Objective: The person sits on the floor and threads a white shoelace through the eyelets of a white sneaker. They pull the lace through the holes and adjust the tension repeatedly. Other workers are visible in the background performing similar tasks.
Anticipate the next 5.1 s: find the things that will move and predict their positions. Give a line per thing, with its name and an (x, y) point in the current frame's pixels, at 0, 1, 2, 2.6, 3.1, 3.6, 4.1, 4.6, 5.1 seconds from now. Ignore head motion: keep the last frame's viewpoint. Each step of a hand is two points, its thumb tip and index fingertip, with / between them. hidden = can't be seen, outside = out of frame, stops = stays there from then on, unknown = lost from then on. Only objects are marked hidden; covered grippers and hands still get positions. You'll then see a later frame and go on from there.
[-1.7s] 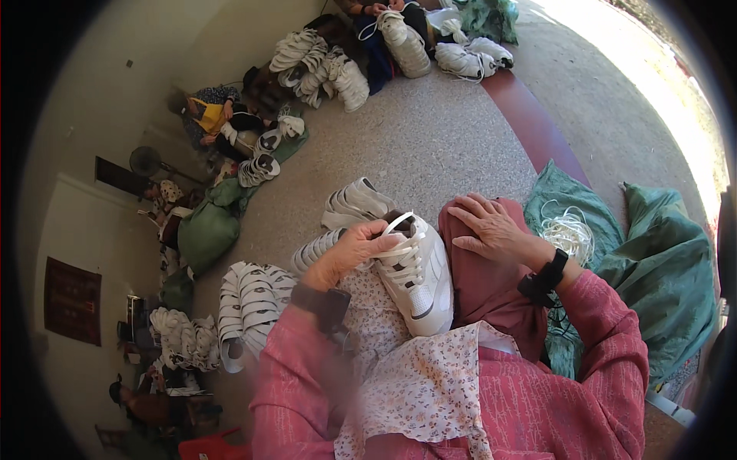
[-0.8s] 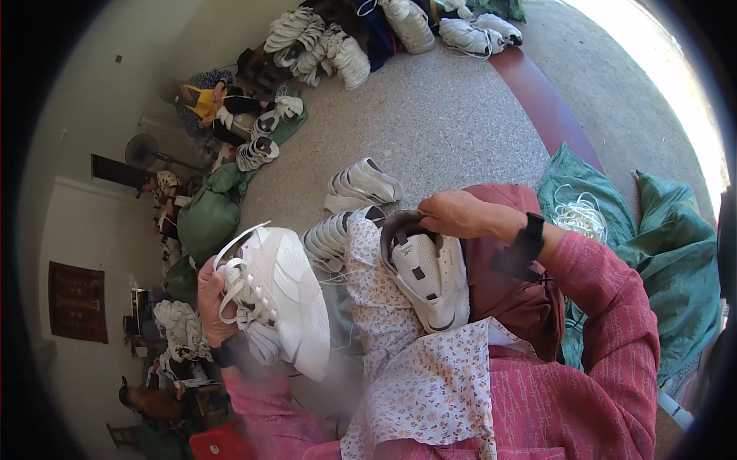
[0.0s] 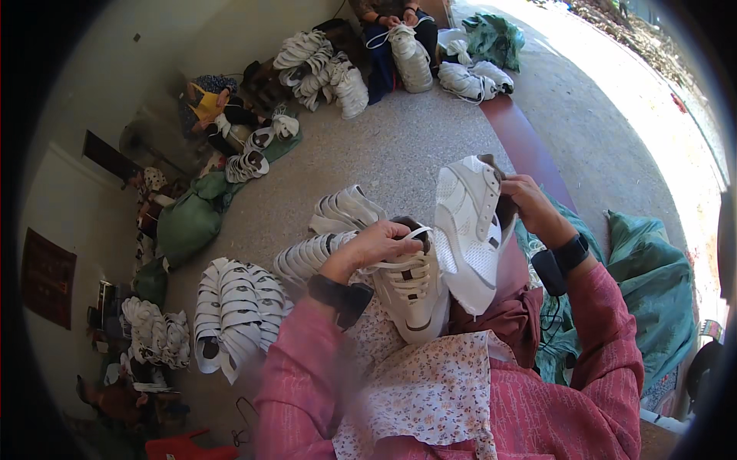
white sneaker upper with mesh tongue: (471, 228) (413, 279) (421, 275) (418, 273) (418, 276) stops
flat white shoelace: hidden hidden hidden hidden (555, 263) (394, 263) (370, 299) (411, 320) (385, 285)
left hand: (419, 247)/(417, 249) (397, 230)/(392, 217) (424, 271)/(400, 228) (418, 278)/(392, 236) (420, 276)/(394, 232) (419, 272)/(392, 224) (322, 291)/(350, 273) (417, 332)/(426, 313) (216, 327)/(223, 335)
right hand: (508, 210)/(490, 194) (418, 228)/(420, 227) (564, 266)/(561, 265) (540, 296)/(540, 296) (559, 251)/(555, 257) (428, 202)/(396, 224) (391, 270)/(400, 269) (427, 324)/(423, 324) (595, 201)/(595, 226)

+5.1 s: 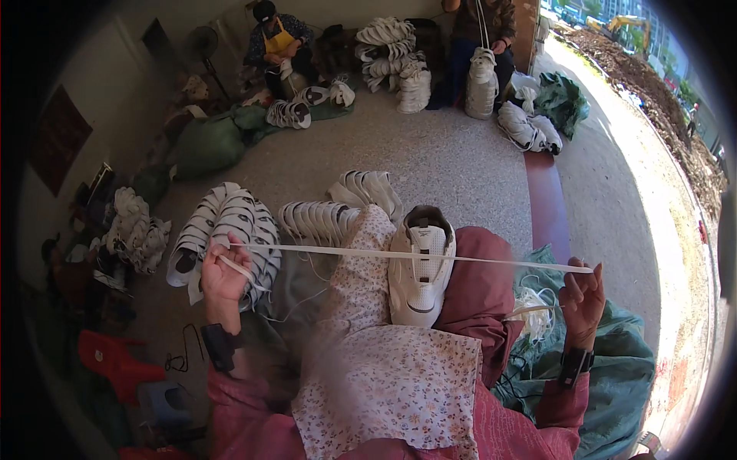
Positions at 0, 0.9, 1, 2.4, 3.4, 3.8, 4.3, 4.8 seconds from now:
flat white shoelace: (403, 255) (406, 288) (412, 287) (420, 286) (452, 283) (480, 249) (432, 280) (490, 281)
left hand: (211, 239)/(215, 248) (310, 203)/(318, 205) (341, 208)/(346, 210) (415, 234)/(423, 216) (352, 252)/(357, 254) (405, 263)/(410, 257) (418, 279)/(417, 273) (417, 280)/(418, 275)
right hand: (598, 264)/(592, 283) (586, 240)/(580, 232) (555, 229)/(549, 223) (449, 231)/(449, 232) (439, 403)/(414, 379) (653, 269)/(662, 256) (451, 273)/(453, 272) (440, 287)/(440, 286)

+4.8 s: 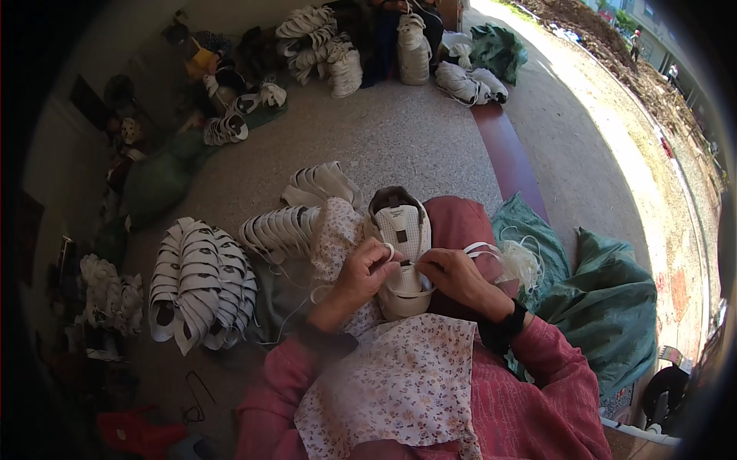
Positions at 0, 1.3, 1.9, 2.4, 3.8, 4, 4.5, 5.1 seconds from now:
flat white shoelace: (474, 250) (473, 249) (415, 264) (348, 275) (389, 269) (403, 264) (420, 269) (420, 269)
left hand: (398, 268)/(398, 262) (398, 270)/(396, 259) (387, 266)/(384, 262) (230, 291)/(228, 290) (140, 330)/(134, 324) (246, 265)/(243, 253) (408, 254)/(409, 254) (413, 251)/(416, 254)
right hand: (424, 269)/(424, 268) (422, 271)/(424, 265) (428, 268)/(426, 262) (462, 278)/(458, 282) (584, 263)/(581, 258) (544, 223)/(539, 219) (431, 267)/(433, 269) (425, 265)/(425, 271)

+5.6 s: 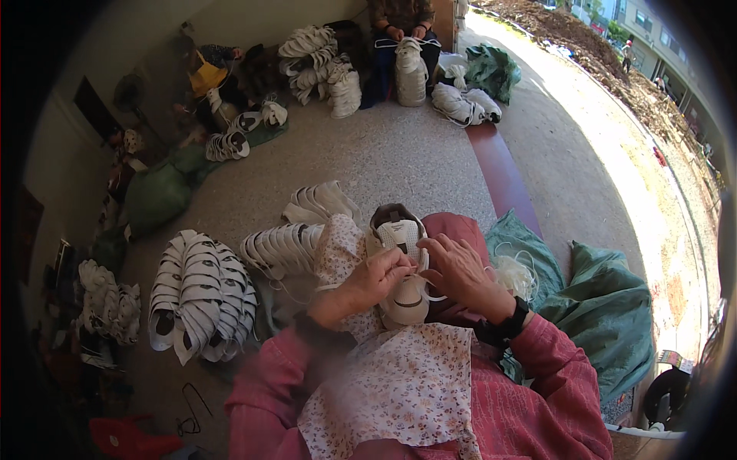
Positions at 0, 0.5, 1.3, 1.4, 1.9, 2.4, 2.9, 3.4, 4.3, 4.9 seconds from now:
flat white shoelace: (424, 287) (429, 293) (434, 297) (434, 297) (362, 264) (390, 270) (430, 266) (431, 267) (390, 283) (412, 277)
left hand: (406, 269)/(408, 268) (406, 272)/(411, 266) (421, 268)/(423, 261) (417, 262)/(418, 253) (236, 250)/(238, 245) (378, 274)/(375, 275) (387, 281)/(378, 281) (390, 272)/(381, 260) (384, 281)/(380, 274) (385, 281)/(378, 275)
right hand: (424, 273)/(426, 254) (427, 274)/(424, 262) (427, 274)/(427, 263) (428, 277)/(427, 265) (431, 257)/(421, 250) (418, 268)/(415, 263) (540, 234)/(535, 225) (570, 249)/(565, 240) (398, 267)/(397, 263) (394, 270)/(389, 268)

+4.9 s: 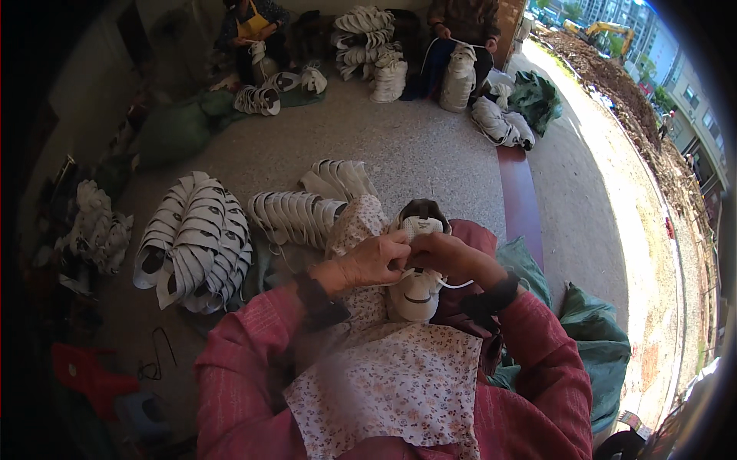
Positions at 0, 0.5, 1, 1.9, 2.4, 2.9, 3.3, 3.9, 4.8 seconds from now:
flat white shoelace: (428, 276) (427, 277) (424, 272) (443, 257) (446, 267) (444, 268) (444, 266) (430, 273) (515, 172)
left hand: (401, 273)/(396, 266) (405, 272)/(403, 261) (407, 272)/(409, 250) (446, 209)/(456, 205) (438, 218)/(446, 229) (434, 225)/(443, 237) (439, 238)/(439, 229) outside (414, 326)/(431, 307)
right hand: (413, 265)/(408, 261) (414, 265)/(414, 266) (423, 257)/(421, 260) (459, 200)/(457, 199) (449, 219)/(440, 214) (445, 220)/(433, 218) (448, 215)/(438, 218) (481, 193)/(469, 200) (638, 28)/(634, 27)

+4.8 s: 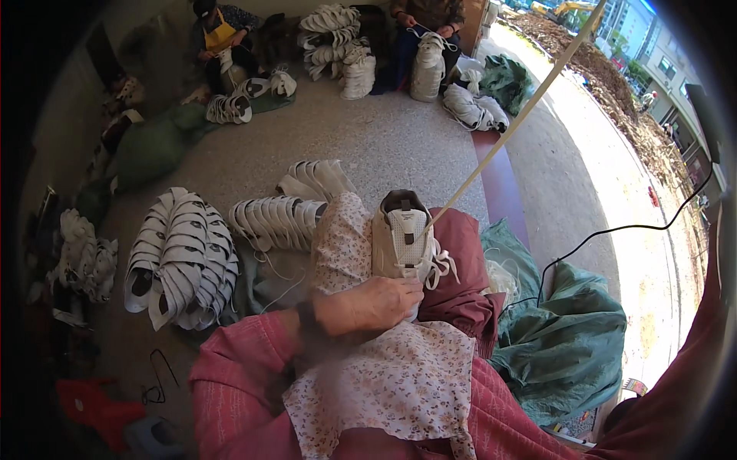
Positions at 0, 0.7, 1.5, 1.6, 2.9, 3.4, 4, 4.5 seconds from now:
flat white shoelace: (489, 155) (444, 276) (455, 250) stops
left hand: (406, 317)/(421, 297) (396, 270)/(402, 262) (400, 263)/(400, 258) (400, 262)/(399, 257) (396, 266)/(403, 257) (392, 272)/(391, 263) (386, 273)/(389, 263) (381, 263)/(384, 253)
right hand: (605, 4)/(601, 3) (453, 255)/(438, 242) (566, 224)/(569, 224) (555, 225)/(558, 222) (429, 271)/(427, 260) (421, 272)/(422, 261) stops

